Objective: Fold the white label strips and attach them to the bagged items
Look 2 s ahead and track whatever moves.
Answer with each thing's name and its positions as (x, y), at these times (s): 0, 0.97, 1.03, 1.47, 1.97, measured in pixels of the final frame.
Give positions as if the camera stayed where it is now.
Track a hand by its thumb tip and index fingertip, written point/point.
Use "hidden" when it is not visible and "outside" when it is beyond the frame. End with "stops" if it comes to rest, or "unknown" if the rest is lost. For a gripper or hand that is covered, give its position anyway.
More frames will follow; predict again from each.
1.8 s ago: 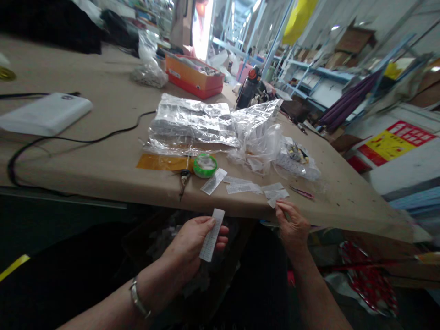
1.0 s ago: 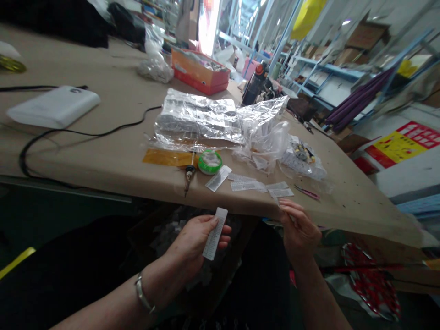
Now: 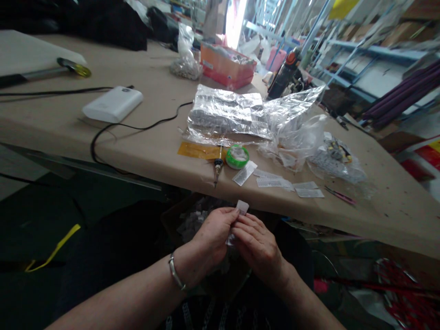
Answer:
white label strip stack: (238, 220) (243, 241) (243, 241) (239, 248) (238, 247)
left hand: (244, 213)/(245, 214) (256, 226)/(259, 230) (255, 225)/(257, 231) (255, 224)/(252, 243) (248, 245)/(249, 245)
right hand: (239, 245)/(230, 236) (248, 230)/(242, 221) (247, 229)/(240, 218) (243, 224)/(237, 223) (238, 231)/(227, 228)

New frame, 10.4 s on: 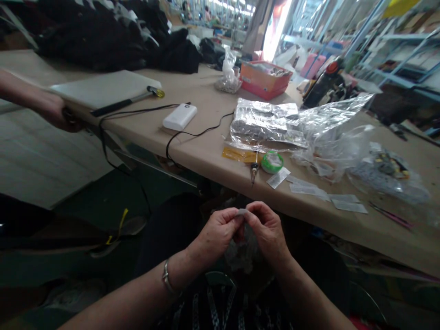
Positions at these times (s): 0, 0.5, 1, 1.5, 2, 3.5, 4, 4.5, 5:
white label strip stack: (241, 214) (248, 201) (250, 195) (250, 192) (251, 191) hidden hidden hidden hidden
white label strip stack: hidden hidden hidden hidden hidden (278, 176) (276, 208) (273, 220) (277, 218)
white label strip: hidden hidden hidden hidden hidden hidden hidden (306, 193) (277, 226)
left hand: (248, 215)/(245, 234) (247, 201)/(250, 206) (247, 194)/(249, 199) (247, 192)/(249, 198) (248, 189)/(249, 196) (253, 219)/(258, 224) (281, 205)/(283, 206) (281, 209)/(282, 211) (284, 210)/(290, 212)
right hand: (246, 214)/(248, 217) (251, 201)/(251, 205) (253, 195)/(252, 198) (254, 192)/(253, 195) (255, 191)/(254, 193) (279, 193)/(272, 188) (289, 220)/(284, 210) (307, 203)/(302, 201) (283, 229)/(278, 231)

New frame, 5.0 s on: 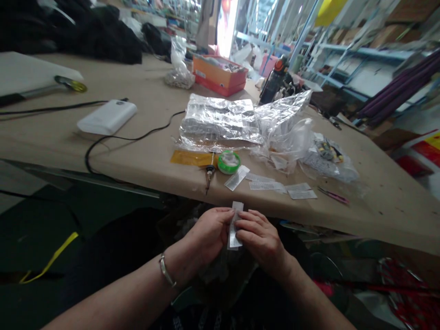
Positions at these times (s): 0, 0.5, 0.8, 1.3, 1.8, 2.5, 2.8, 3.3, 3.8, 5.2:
white label strip stack: (234, 225) (233, 228) (235, 232) (237, 233) (229, 228) (230, 250) (228, 250) (221, 244) (212, 242) (207, 237)
white label strip: hidden hidden (299, 195) (247, 227) hidden hidden hidden hidden hidden hidden
left hand: (241, 214)/(247, 215) (242, 217)/(243, 217) (243, 220)/(244, 220) (246, 220)/(249, 221) (237, 216)/(238, 219) (240, 230)/(247, 231) (240, 233)/(243, 238) (235, 228)/(234, 236) (225, 222)/(227, 231) (215, 221)/(219, 225)
right hand: (242, 236)/(237, 238) (278, 213)/(283, 196) (300, 211)/(298, 201) (262, 235)/(256, 233) (234, 242)/(226, 242) (240, 239)/(229, 226) (236, 238)/(228, 226) (231, 228)/(224, 215) (224, 218)/(225, 222) (205, 265)/(221, 222)

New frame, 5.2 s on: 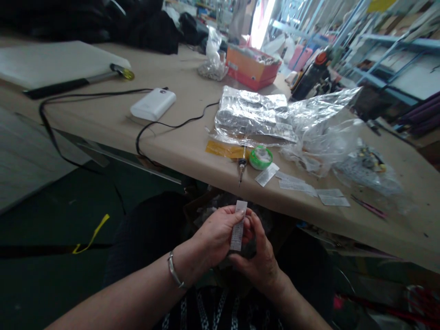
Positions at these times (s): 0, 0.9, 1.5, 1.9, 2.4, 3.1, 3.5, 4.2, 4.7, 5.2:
white label strip stack: (239, 225) (237, 198) (236, 193) (237, 190) (238, 190) hidden hidden hidden hidden hidden
white label strip stack: hidden hidden hidden hidden hidden (267, 174) (262, 205) (267, 215) (271, 215) (266, 221)
white label strip: hidden hidden hidden hidden hidden hidden hidden (286, 201) (268, 225) hidden
left hand: (248, 212)/(251, 216) (243, 201)/(244, 204) (236, 191)/(241, 196) (236, 189)/(240, 194) (236, 191)/(239, 196) (243, 206)/(245, 211) (267, 202)/(268, 203) (276, 206)/(279, 207) (281, 209)/(279, 210) (275, 211)/(275, 212)
right hand: (233, 251)/(253, 214) (241, 198)/(242, 201) (242, 193)/(242, 196) (242, 191)/(242, 194) (242, 194)/(240, 194) (269, 191)/(263, 187) (270, 218)/(263, 212) (289, 211)/(282, 210) (270, 229)/(263, 228) (329, 215)/(328, 203)

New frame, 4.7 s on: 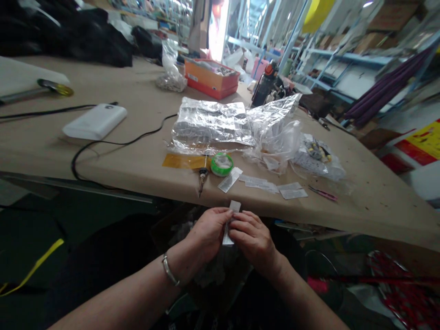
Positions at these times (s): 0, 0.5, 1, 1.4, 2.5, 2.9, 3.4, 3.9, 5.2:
white label strip stack: (232, 222) (231, 229) (231, 231) (223, 226) (225, 253) (217, 246) (210, 245) (207, 253) (198, 244)
white label strip: hidden (291, 194) (263, 213) (224, 229) hidden hidden hidden hidden hidden
left hand: (240, 214)/(239, 215) (239, 216)/(239, 217) (238, 218)/(241, 219) (232, 218)/(232, 218) (238, 235)/(239, 245) (229, 230)/(231, 238) (221, 226)/(223, 234) (219, 234)/(222, 245) (211, 224)/(213, 231)
right hand: (233, 237)/(225, 237) (290, 209)/(288, 198) (267, 227)/(263, 222) (228, 242)/(220, 240) (233, 244)/(226, 224) (226, 233)/(223, 218) (223, 226)/(221, 216) (216, 240)/(212, 231) (209, 220)/(210, 219)

